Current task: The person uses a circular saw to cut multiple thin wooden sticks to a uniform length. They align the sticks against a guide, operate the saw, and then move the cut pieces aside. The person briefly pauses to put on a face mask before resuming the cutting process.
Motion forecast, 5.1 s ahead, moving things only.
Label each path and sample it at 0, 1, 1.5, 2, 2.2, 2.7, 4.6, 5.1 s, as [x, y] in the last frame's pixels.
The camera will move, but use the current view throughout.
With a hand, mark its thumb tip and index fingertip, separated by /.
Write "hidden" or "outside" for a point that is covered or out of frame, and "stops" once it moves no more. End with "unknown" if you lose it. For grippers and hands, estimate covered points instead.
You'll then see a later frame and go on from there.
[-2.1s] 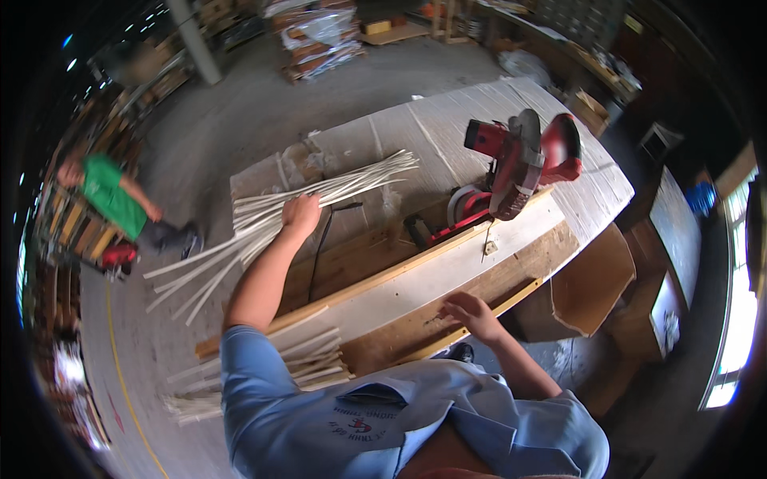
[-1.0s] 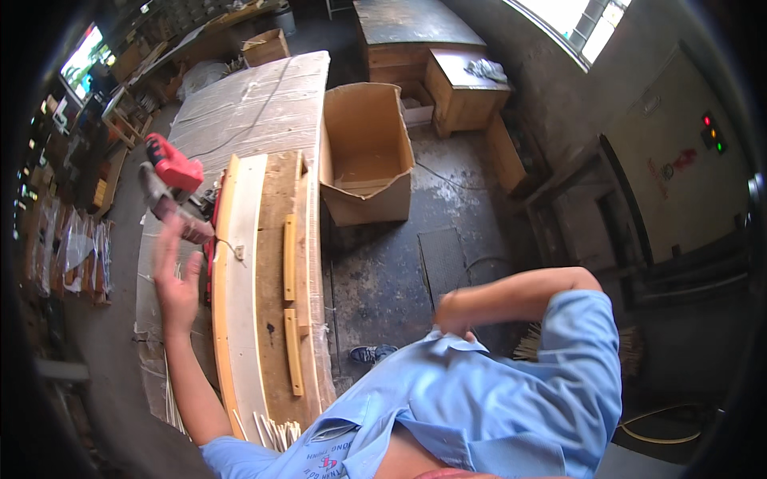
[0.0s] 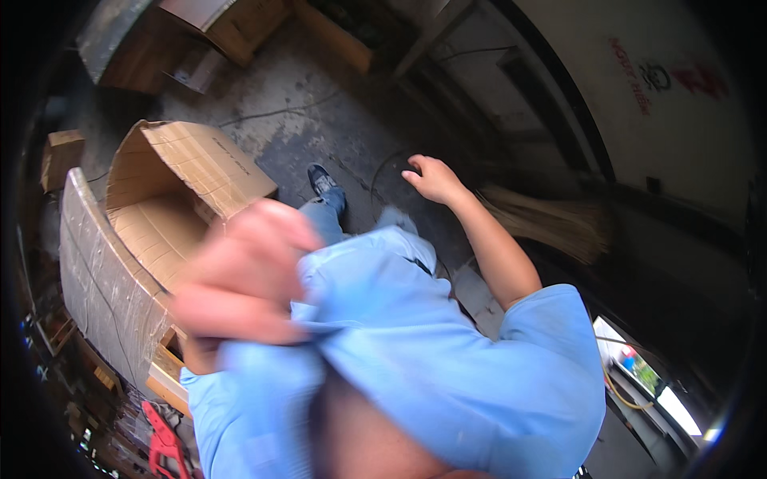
left hand: [305, 365]/[305, 346] outside outside outside unknown
right hand: [401, 173]/[409, 161] outside unknown

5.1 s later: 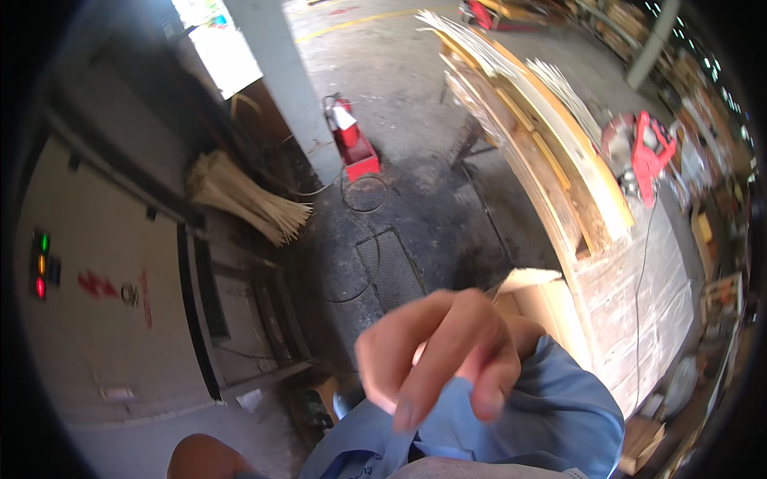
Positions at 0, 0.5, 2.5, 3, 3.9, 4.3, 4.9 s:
small bunch of thin pale sticks: hidden hidden [474, 53] [476, 49] [470, 55] [495, 51] [492, 52]
right hand: [509, 425]/[417, 427] [562, 162]/[514, 96] [482, 71]/[490, 74] [488, 61]/[486, 69] [487, 73]/[491, 75] [497, 60]/[491, 66] [498, 65]/[501, 76]

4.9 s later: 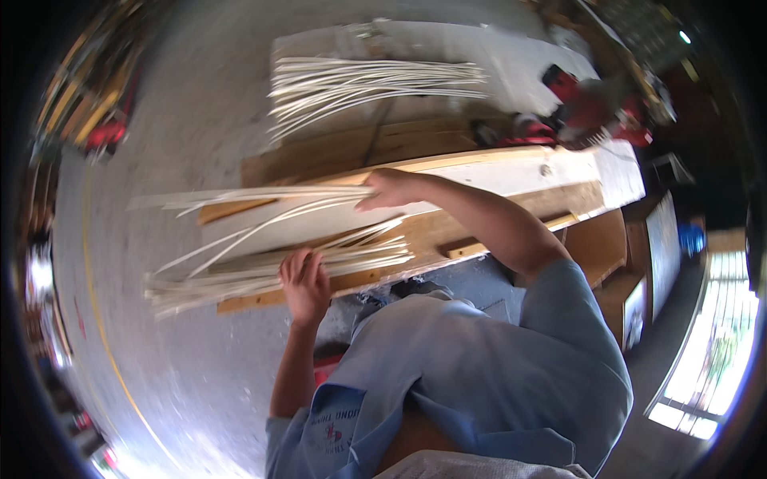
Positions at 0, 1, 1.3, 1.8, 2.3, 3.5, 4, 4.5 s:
small bunch of thin pale sticks: [294, 199] [490, 216] [410, 172] [466, 194] [464, 180] [469, 163] stops
left hand: [318, 269]/[317, 255] [563, 197]/[560, 193] [512, 200]/[506, 196] [463, 203]/[461, 181] [446, 196]/[451, 177] [446, 175]/[439, 171] [452, 175]/[437, 178] [447, 176]/[447, 167]
right hand: [354, 208]/[366, 205] [490, 216]/[488, 212] [495, 201]/[492, 195] [515, 181]/[514, 183] [509, 173]/[509, 167] [510, 189]/[525, 164] [516, 185]/[528, 163] [520, 185]/[527, 165]

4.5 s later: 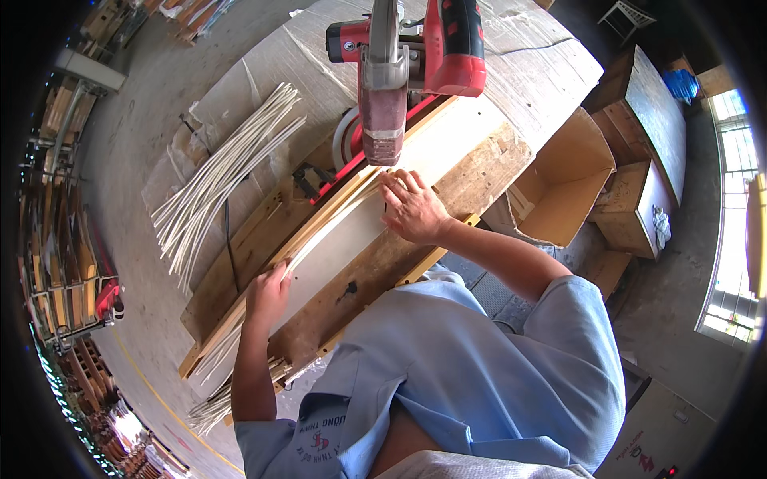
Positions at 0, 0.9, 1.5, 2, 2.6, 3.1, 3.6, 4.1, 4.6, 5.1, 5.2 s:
small bunch of thin pale sticks: [297, 253] [286, 271] [288, 264] [297, 255] stops
left hand: [287, 275]/[287, 261] [335, 239]/[334, 214] [339, 229]/[340, 207] [365, 229]/[364, 206] [371, 222]/[370, 191] stops
right hand: [384, 219]/[381, 186] [380, 217]/[380, 184] [378, 219]/[378, 181] [377, 221]/[378, 181] [390, 189]/[397, 161] [391, 188]/[396, 161] [391, 187]/[396, 160] [392, 187]/[396, 160] [390, 187]/[398, 162] [389, 186]/[393, 165] [389, 186]/[393, 166]

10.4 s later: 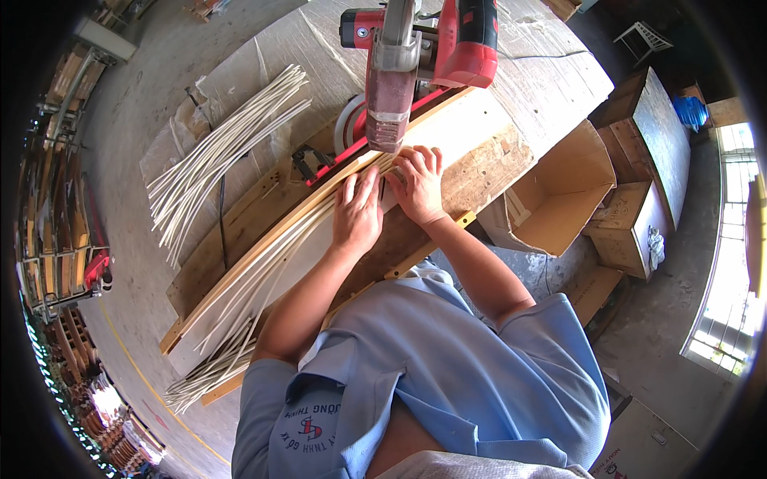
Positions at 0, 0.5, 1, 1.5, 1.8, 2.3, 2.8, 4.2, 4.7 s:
right hand: [388, 177]/[394, 159] [388, 177]/[397, 160] [388, 177]/[395, 161] [385, 179]/[386, 152] [384, 174]/[388, 155] [407, 158]/[399, 144] [409, 153]/[413, 139] stops

